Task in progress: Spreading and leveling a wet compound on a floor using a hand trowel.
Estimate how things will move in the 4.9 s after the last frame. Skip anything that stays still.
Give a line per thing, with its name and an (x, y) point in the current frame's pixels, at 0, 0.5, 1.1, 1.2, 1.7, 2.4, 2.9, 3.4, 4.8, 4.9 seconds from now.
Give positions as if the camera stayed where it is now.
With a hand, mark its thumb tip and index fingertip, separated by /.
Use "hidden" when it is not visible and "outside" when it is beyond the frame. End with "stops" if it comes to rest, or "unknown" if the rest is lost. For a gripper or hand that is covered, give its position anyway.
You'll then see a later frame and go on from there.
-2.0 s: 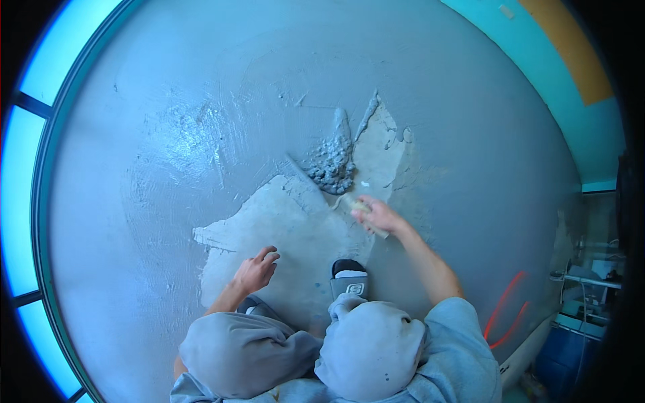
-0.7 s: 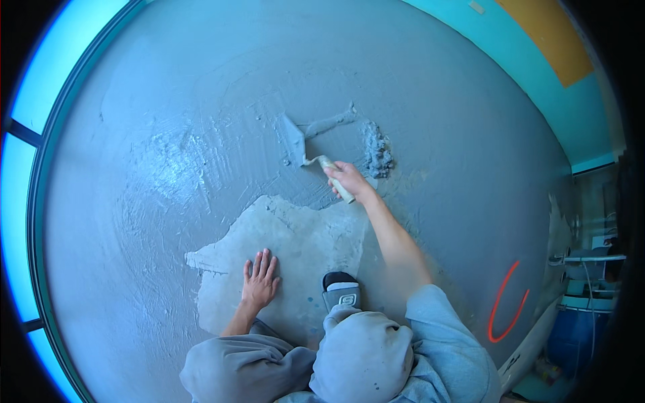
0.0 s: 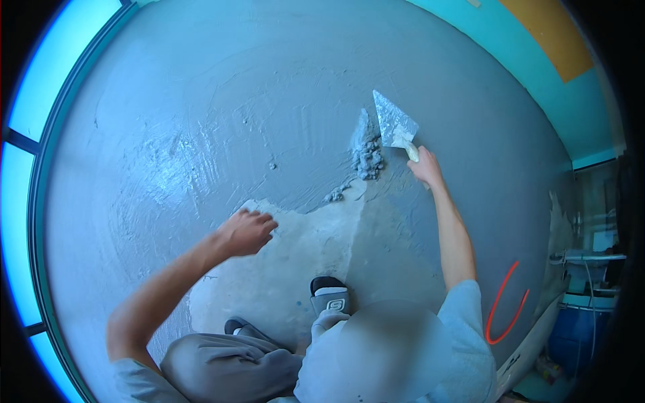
pointed steel trowel with pale handle: (399, 129) (377, 128) (396, 195) (401, 197) (322, 220) (225, 239) (213, 230) (329, 167) (426, 199) (434, 196)
left hand: (270, 238)/(276, 226) (390, 204)/(384, 204) (390, 245)/(393, 251) (388, 245)/(383, 251) (392, 228)/(391, 227) (388, 230)/(389, 224) (386, 227)/(387, 221) (391, 225)/(392, 221) (359, 203)/(360, 203) (363, 206)/(363, 206)
right hand: (413, 162)/(419, 155) (406, 164)/(405, 151) (393, 239)/(405, 220) (392, 239)/(407, 221) (324, 268)/(329, 244) (249, 282)/(246, 259) (241, 244)/(237, 246) (336, 196)/(325, 193) (447, 221)/(441, 225) (450, 220)/(443, 223)

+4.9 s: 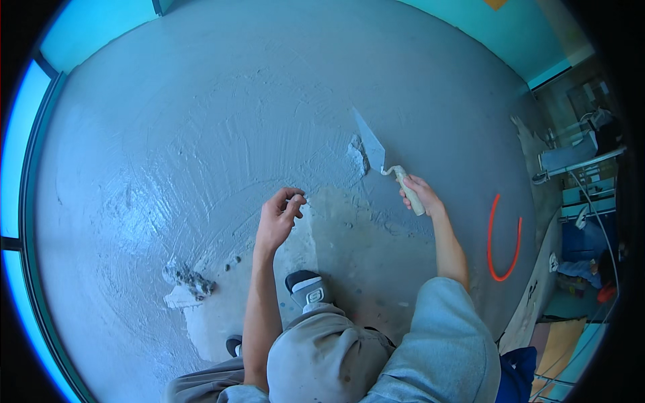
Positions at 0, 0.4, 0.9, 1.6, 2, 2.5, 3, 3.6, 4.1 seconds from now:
pointed steel trowel with pale handle: (381, 161) (378, 163) (376, 170) (378, 164) (334, 187) (310, 247) (293, 248) (319, 261) (322, 263)
left hand: (299, 197)/(302, 196) (295, 196)/(299, 193) (286, 195)/(291, 193) (293, 198)/(296, 196) (273, 190)/(279, 187) (213, 137)/(214, 140) (209, 132)/(207, 127) (212, 129)/(211, 122) (194, 130)/(191, 126)
right hand: (404, 180)/(399, 185) (393, 182)/(402, 173) (396, 182)/(395, 182) (392, 182)/(397, 179) (357, 212)/(364, 198) (345, 260)/(346, 249) (324, 275)/(330, 262) (325, 280)/(329, 273) (334, 283)/(335, 284)

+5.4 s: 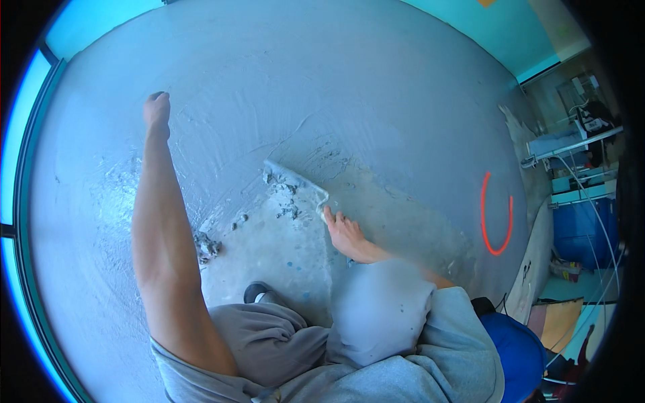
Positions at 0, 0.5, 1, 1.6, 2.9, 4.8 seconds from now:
pointed steel trowel with pale handle: (310, 193) (405, 188) (297, 196) (299, 193) (354, 198) (303, 184)
left hand: (167, 92)/(165, 91) (192, 98)/(191, 97) (186, 97)/(185, 95) (148, 126)/(145, 127) (107, 201)/(104, 199) (324, 208)/(323, 213)
right hand: (338, 227)/(334, 206) (388, 216)/(399, 204) (316, 227)/(311, 207) (319, 218)/(316, 215) (371, 224)/(370, 219) (311, 215)/(314, 213)

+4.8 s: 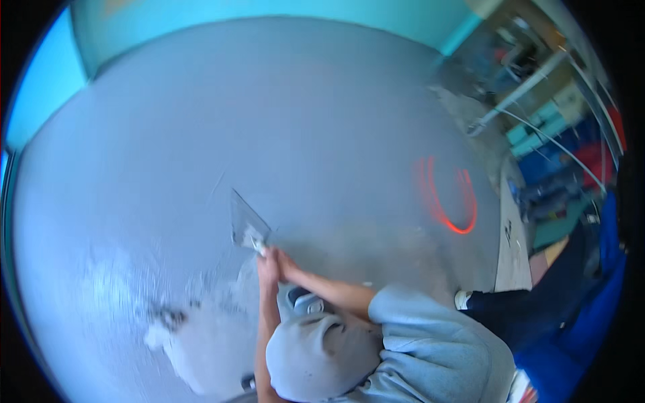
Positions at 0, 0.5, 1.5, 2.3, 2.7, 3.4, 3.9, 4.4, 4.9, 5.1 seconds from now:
pointed steel trowel with pale handle: (251, 231) (305, 234) (208, 252) (404, 205) (403, 240) (356, 210) (434, 236) (437, 229) (459, 215) (460, 211)
curved orange hose piece: (462, 232) (462, 232) (462, 232) (462, 232) (462, 232) (462, 232) (462, 232) (462, 232) (484, 213) (486, 214)
left hand: (277, 248)/(280, 252) (327, 253)/(327, 255) (326, 269)/(329, 268) (314, 274)/(315, 272) (317, 274)/(319, 273) (314, 269)/(316, 268) (296, 242)/(298, 240) (295, 239)/(295, 238) (282, 237)/(281, 235) (275, 241)/(274, 239)
right hand: (265, 259)/(269, 255) (324, 255)/(326, 253) (222, 250)/(228, 252) (384, 215)/(381, 222) (407, 247)/(399, 252) (368, 231)/(367, 232) (436, 244)/(431, 249) (440, 237)/(436, 242) (449, 226)/(447, 231) (453, 220)/(451, 226)

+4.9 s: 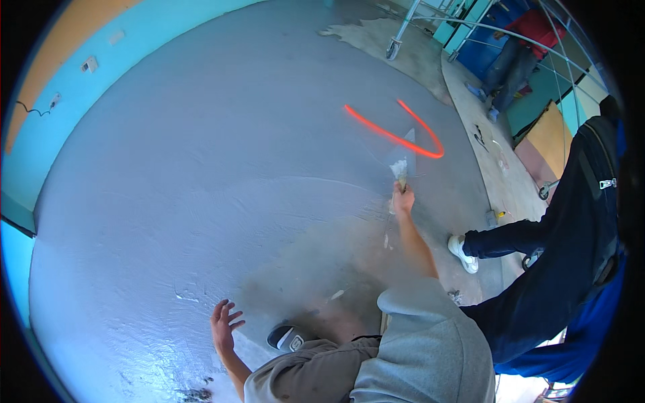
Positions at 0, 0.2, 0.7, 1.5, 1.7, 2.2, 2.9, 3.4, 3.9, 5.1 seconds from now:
pointed steel trowel with pale handle: (401, 164) (400, 159) (411, 156) (424, 97) (399, 97) (347, 174) (366, 267) (382, 255) (408, 243) (449, 237)
curved orange hose piece: (428, 154) (430, 154) (433, 141) (421, 69) (394, 67) (354, 163) (336, 189) (332, 172) (259, 126) (417, 24)
left hand: (226, 308)/(227, 302) (224, 313)/(224, 307) (212, 308)/(211, 301) (203, 308)/(204, 300) (199, 304)/(200, 296) (223, 210)/(224, 203) (345, 175)/(347, 173) (358, 139)/(356, 135) (293, 58)/(295, 55) (252, 94)/(243, 91)
right hand: (395, 182)/(396, 188) (395, 175)/(397, 181) (406, 170)/(411, 173) (422, 128)/(431, 121) (403, 133)/(413, 123) (349, 215)/(359, 203) (361, 301)/(372, 294) (376, 289)/(388, 284) (405, 289)/(415, 292) (439, 288)/(439, 289)

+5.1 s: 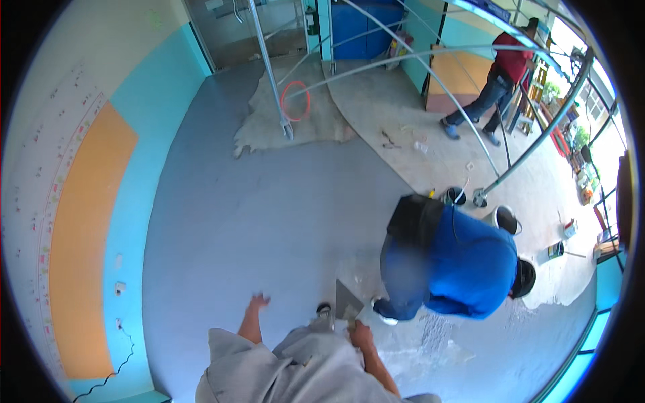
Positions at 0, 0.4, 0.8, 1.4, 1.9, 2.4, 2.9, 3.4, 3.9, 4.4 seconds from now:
pointed steel trowel with pale handle: (349, 307) (357, 326) (358, 332) (378, 383) outside outside outside outside outside outside
left hand: (264, 294)/(257, 289) (264, 362)/(262, 363) (275, 327)/(273, 323) (308, 293)/(304, 294) (320, 324)/(321, 321) (349, 343)/(348, 338) (357, 342)/(359, 335) (343, 341)/(339, 337) (377, 390)/(378, 386) outside
right hand: (346, 327)/(353, 322) (359, 342)/(364, 335) (361, 351)/(365, 344) (360, 393)/(368, 392) outside outside outside outside outside outside

